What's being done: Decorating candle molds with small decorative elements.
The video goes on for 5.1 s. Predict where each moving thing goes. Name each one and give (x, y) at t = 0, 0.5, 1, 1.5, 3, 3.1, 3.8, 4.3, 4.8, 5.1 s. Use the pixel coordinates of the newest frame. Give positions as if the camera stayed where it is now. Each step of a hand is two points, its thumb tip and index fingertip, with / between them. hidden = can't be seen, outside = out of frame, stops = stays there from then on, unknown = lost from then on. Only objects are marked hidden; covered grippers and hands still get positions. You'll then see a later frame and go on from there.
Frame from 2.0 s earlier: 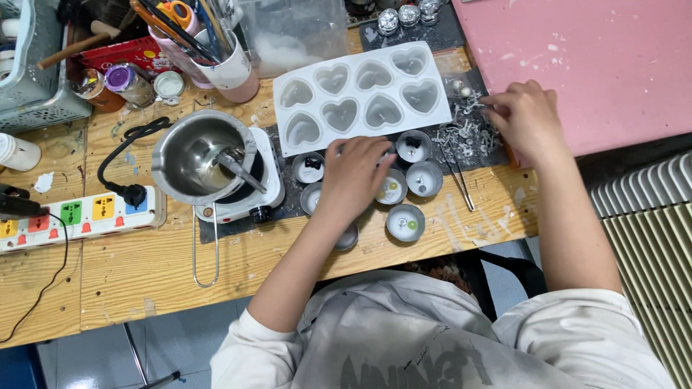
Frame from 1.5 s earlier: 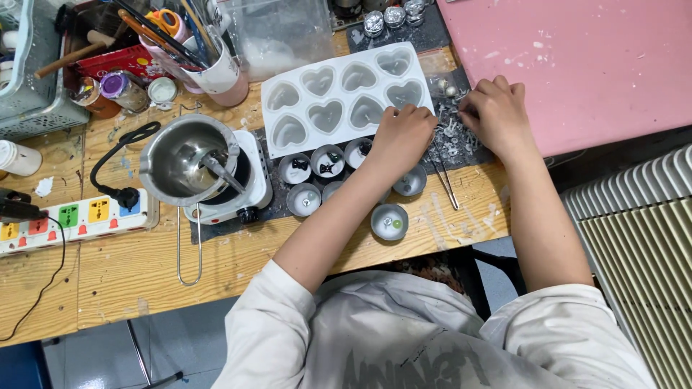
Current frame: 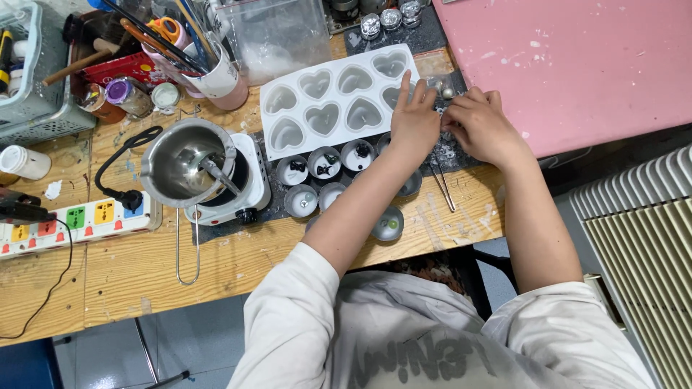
small candle wick with metal base: hidden (455, 116) (437, 131) (470, 129) (439, 146) (439, 146) (408, 162) (380, 169) (337, 169) (285, 128)
left hand: (433, 121)/(425, 120) (429, 116)/(441, 100) (427, 138)/(430, 126) (412, 133)/(413, 127) (381, 166)/(378, 164) (382, 168)/(375, 167) (403, 173)/(401, 143) (370, 181)/(372, 162) (333, 186)/(329, 162) (328, 179)/(313, 157)
right hand: (448, 132)/(448, 126) (460, 122)/(462, 116) (446, 130)/(450, 128) (479, 129)/(480, 129) (443, 148)/(445, 144) (442, 148)/(444, 144) (421, 161)/(422, 157) (392, 165)/(394, 162) (356, 167)/(350, 160) (296, 131)/(294, 123)

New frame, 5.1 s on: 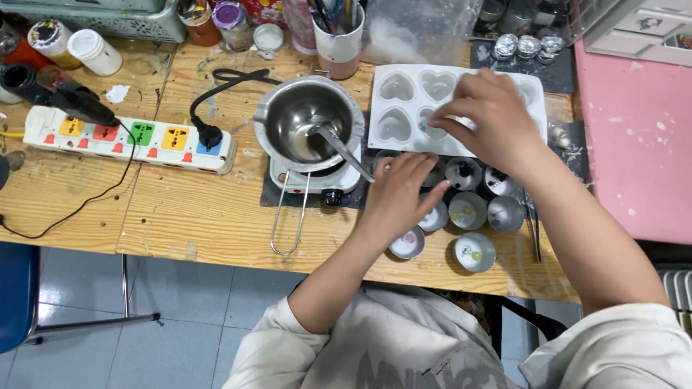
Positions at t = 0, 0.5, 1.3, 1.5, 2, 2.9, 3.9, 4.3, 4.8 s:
small candle wick with metal base: (428, 121) (392, 121) (392, 122) (392, 122) (392, 123) (388, 127) stops
left hand: (446, 187)/(433, 158) (447, 186)/(424, 152) (444, 183)/(422, 152) (443, 183)/(422, 151) (443, 183)/(421, 151) (443, 183)/(428, 149) (412, 203)/(416, 187) (388, 215)/(393, 204) (390, 218)/(395, 209)
right hand: (437, 127)/(439, 119) (399, 123)/(397, 117) (399, 125)/(396, 121) (399, 125)/(396, 120) (399, 126)/(396, 122) (487, 123)/(498, 115) (544, 169)/(549, 170) (548, 161)/(557, 166) (566, 174)/(575, 183)

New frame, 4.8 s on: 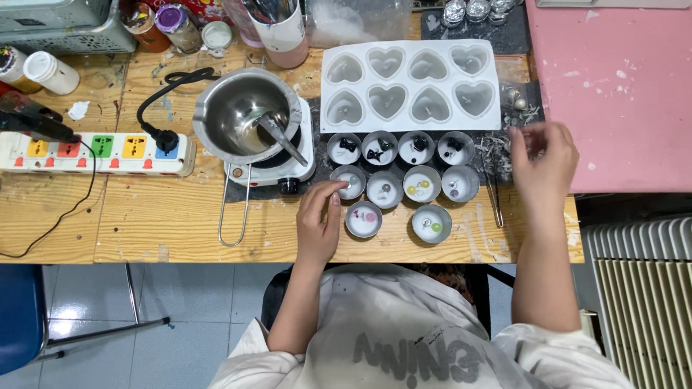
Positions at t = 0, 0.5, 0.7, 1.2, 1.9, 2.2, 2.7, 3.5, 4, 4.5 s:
metal tweezers: (495, 196) (503, 181) (509, 180) (524, 179) (491, 71) (487, 73) (484, 70) (465, 87) (464, 80) (466, 73)
steel melting pot with wire handle: (248, 116) (248, 116) (248, 116) (248, 116) (247, 103) (244, 98) stops
left hand: (337, 194)/(343, 184) (339, 196)/(344, 185) (345, 199)/(350, 187) (225, 216)/(198, 199) (278, 218)/(292, 205) (365, 241)/(375, 218) (416, 131)/(408, 109) (413, 137)/(406, 112) stops
right hand: (514, 130)/(524, 139) (503, 181)/(510, 181) (518, 180)/(522, 180) (533, 170)/(524, 167) (482, 83)/(487, 64) (479, 85)/(488, 68) (477, 81)/(484, 70) (463, 95)/(473, 88) (461, 87)/(468, 78) (460, 81)/(469, 73)

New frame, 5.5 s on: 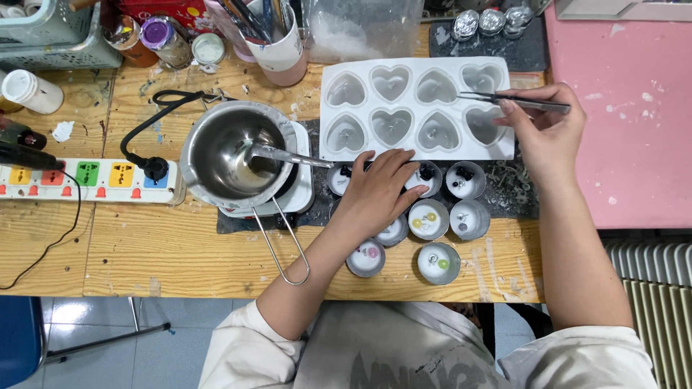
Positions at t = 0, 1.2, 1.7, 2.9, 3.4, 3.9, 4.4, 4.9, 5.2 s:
metal tweezers: (515, 100) (474, 84) (466, 91) (493, 77) (436, 74) (419, 70) (408, 76) (396, 83) (404, 75)
right hand: (509, 100)/(525, 97) (465, 84)/(482, 82) (456, 91)/(469, 88) (483, 77)/(504, 74) (426, 75)/(443, 72) (412, 71)/(426, 70) (401, 78)/(412, 73) (393, 91)/(398, 81) (396, 81)/(411, 71)

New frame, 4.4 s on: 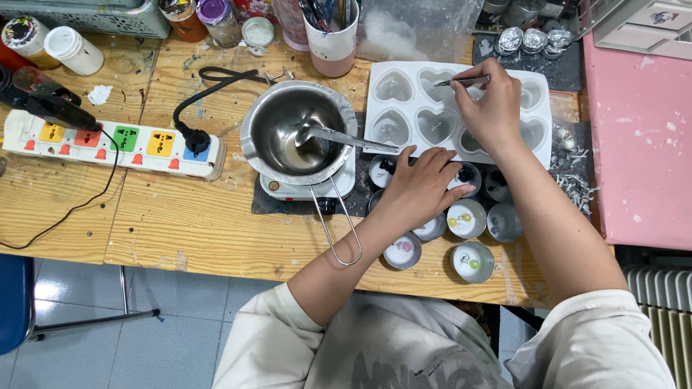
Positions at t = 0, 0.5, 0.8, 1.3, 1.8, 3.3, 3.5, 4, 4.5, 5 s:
metal tweezers: (463, 81) (452, 87) (461, 79) (450, 73) (420, 70) (596, 131) (584, 148) (561, 142) (576, 142) (584, 143)
left hand: (469, 192)/(456, 167) (468, 192)/(455, 167) (469, 191)/(455, 168) (468, 189)/(453, 168) (468, 190)/(452, 167) (461, 182)/(453, 159) (450, 179)/(453, 163) (462, 179)/(456, 163) stops
right hand: (455, 83)/(468, 79) (446, 94)/(455, 85) (452, 84)/(470, 76) (438, 77)/(459, 69) (411, 75)/(426, 67) (584, 136)/(612, 133) (572, 150)/(596, 151) (551, 144)/(568, 139) (564, 141)/(585, 142) (573, 142)/(595, 146)

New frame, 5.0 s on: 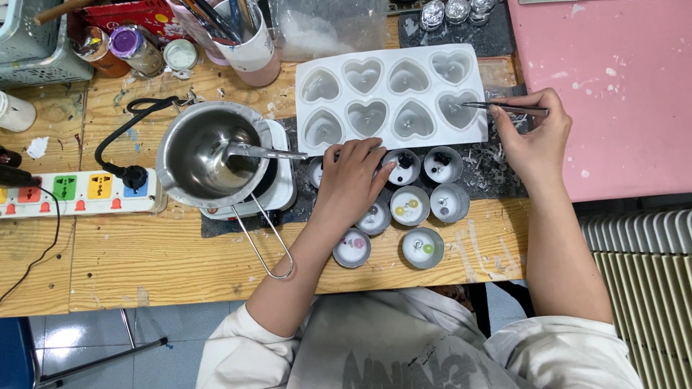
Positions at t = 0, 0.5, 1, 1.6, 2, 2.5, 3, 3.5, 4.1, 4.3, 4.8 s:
metal tweezers: (505, 107) (505, 74) (527, 73) (474, 213) (455, 236) (421, 271) (434, 243) (431, 245) (431, 250) (427, 253) (424, 254)
tealight tin with pink decorations: (350, 247) (350, 247) (350, 247) (349, 251) (354, 249) (359, 249) (385, 216) stops
left hand: (390, 167)/(383, 151) (391, 169)/(384, 151) (384, 167)/(383, 148) (343, 253)/(335, 228) (367, 277)/(328, 238) (368, 273)/(335, 241) (391, 249)/(357, 202) (394, 245)/(362, 200) stops
right hand: (495, 108)/(515, 108) (497, 77)/(519, 74) (513, 80)/(540, 71) (461, 215)/(488, 216) (443, 237)/(471, 240) (411, 272)/(429, 269) (421, 243)/(447, 243) (421, 246)/(445, 244) (422, 247)/(446, 251) (419, 251)/(439, 256) (417, 248)/(437, 257)

